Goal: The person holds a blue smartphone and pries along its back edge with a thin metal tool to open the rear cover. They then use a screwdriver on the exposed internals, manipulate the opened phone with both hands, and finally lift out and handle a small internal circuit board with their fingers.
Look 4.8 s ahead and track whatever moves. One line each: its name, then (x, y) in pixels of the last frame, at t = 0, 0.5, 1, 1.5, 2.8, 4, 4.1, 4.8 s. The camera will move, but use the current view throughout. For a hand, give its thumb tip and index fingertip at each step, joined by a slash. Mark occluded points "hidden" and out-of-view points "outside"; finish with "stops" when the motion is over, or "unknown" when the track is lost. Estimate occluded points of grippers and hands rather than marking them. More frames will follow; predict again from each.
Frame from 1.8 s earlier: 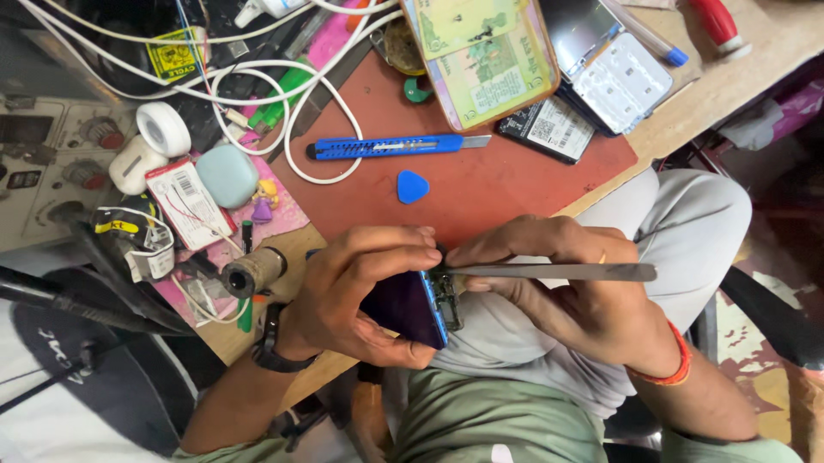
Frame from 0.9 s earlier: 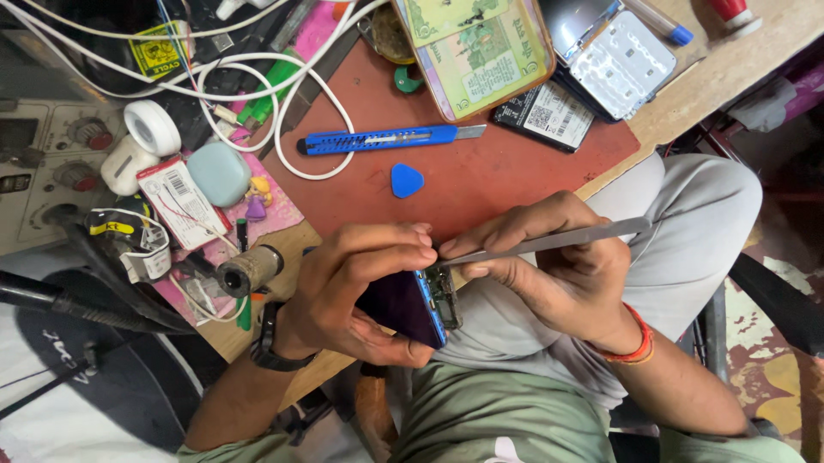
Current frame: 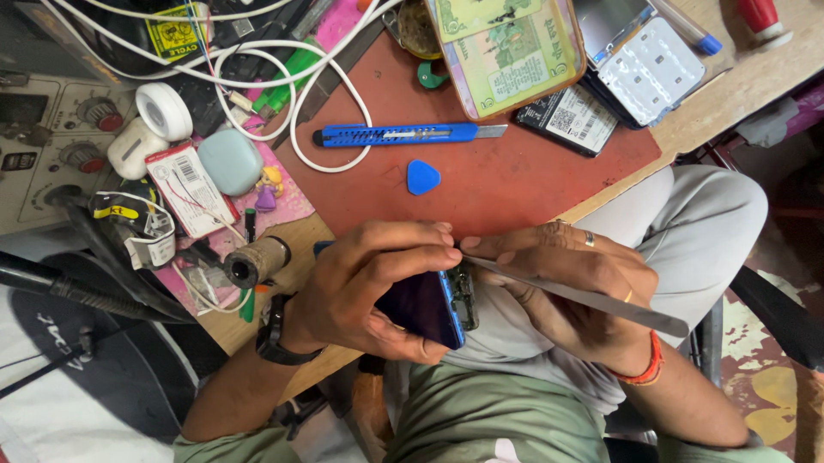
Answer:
metal tweezers: (573, 293) (578, 288) (564, 305) (574, 283) (588, 303) (591, 271) (590, 269) (602, 290)
left hand: (446, 320)/(445, 252) (448, 318)/(446, 249) (455, 318)/(447, 247) (455, 325)/(445, 248) (457, 339)/(441, 249) (451, 315)/(448, 246) (453, 321)/(449, 248) (465, 356)/(457, 252)
right hand: (500, 271)/(529, 256) (507, 271)/(533, 254) (484, 270)/(530, 263) (513, 274)/(544, 257) (505, 297)/(526, 278) (515, 289)/(517, 278) (514, 287)/(516, 276) (527, 296)/(524, 276)

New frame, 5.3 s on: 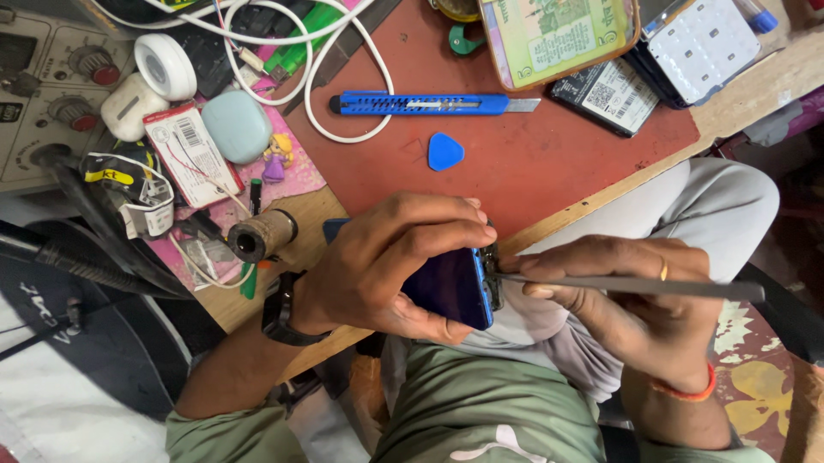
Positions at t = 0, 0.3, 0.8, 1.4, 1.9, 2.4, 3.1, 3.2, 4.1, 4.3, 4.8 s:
blue smartphone: (442, 282) (442, 282) (433, 289) (436, 292) (435, 284) (432, 282) (437, 272) (434, 273) (440, 270) (440, 268) (433, 236)
metal tweezers: (628, 284) (621, 253) (625, 312) (602, 277) (605, 324) (608, 326) (609, 302) (614, 302) (598, 319) (628, 304) (751, 269)
small green circuit board: (492, 273) (491, 273) (481, 279) (482, 284) (480, 273) (480, 270) (481, 261) (479, 263) (482, 258) (496, 262) (584, 228)
left hand: (479, 334)/(480, 234) (478, 328)/(479, 234) (472, 333)/(460, 237) (467, 343)/(464, 248) (469, 335)/(461, 236) (471, 336)/(460, 231) (471, 293)/(462, 218) (471, 303)/(461, 221) (471, 297)/(466, 219) (466, 286)/(466, 215) (469, 255)/(468, 153)
right hand: (551, 286)/(546, 266) (542, 273)/(546, 258) (536, 301)/(543, 287) (539, 296)/(521, 285) (524, 314)/(517, 294) (516, 306)/(522, 290) (514, 289)/(536, 274) (522, 287)/(547, 269) (510, 270)/(528, 276) (542, 267)/(571, 263) (651, 237)/(669, 234)

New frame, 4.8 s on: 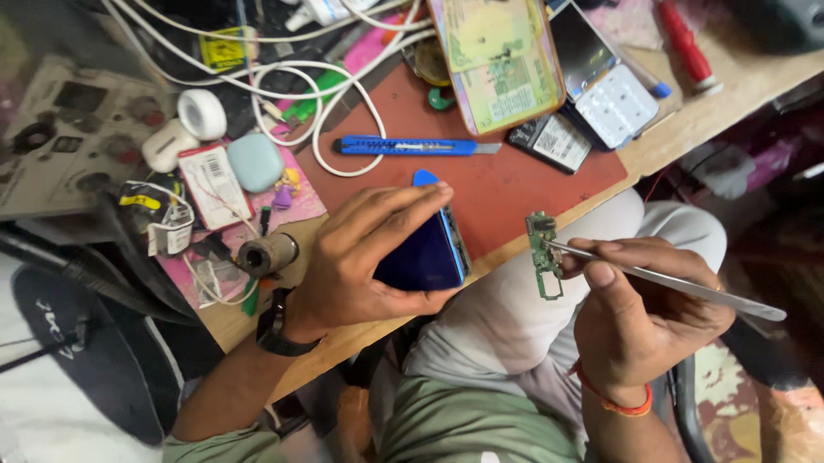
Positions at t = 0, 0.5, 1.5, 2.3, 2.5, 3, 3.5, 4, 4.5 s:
blue smartphone: (415, 252) (343, 49) (329, 79) (308, 108) stops
metal tweezers: (667, 279) (690, 299) (629, 269) (601, 245) (526, 219) (444, 211) stops
small green circuit board: (545, 253) (566, 262) (543, 261) (451, 278) (450, 289) (457, 296) (459, 306) (458, 305) (453, 295)
left hand: (449, 277)/(444, 188) (392, 101)/outside (400, 118)/(370, 13) (433, 263)/(440, 239) (435, 271)/(439, 248) (433, 281)/(429, 259) (431, 292)/(427, 272) (430, 290)/(425, 271) (427, 286)/(426, 263)
right hand: (598, 260)/(613, 258) (626, 275)/(637, 270) (598, 266)/(606, 247) (554, 249)/(559, 235) (514, 247)/(520, 230) (480, 276)/(481, 280) (480, 287)/(477, 301) (480, 284)/(477, 300) (483, 292)/(478, 285)

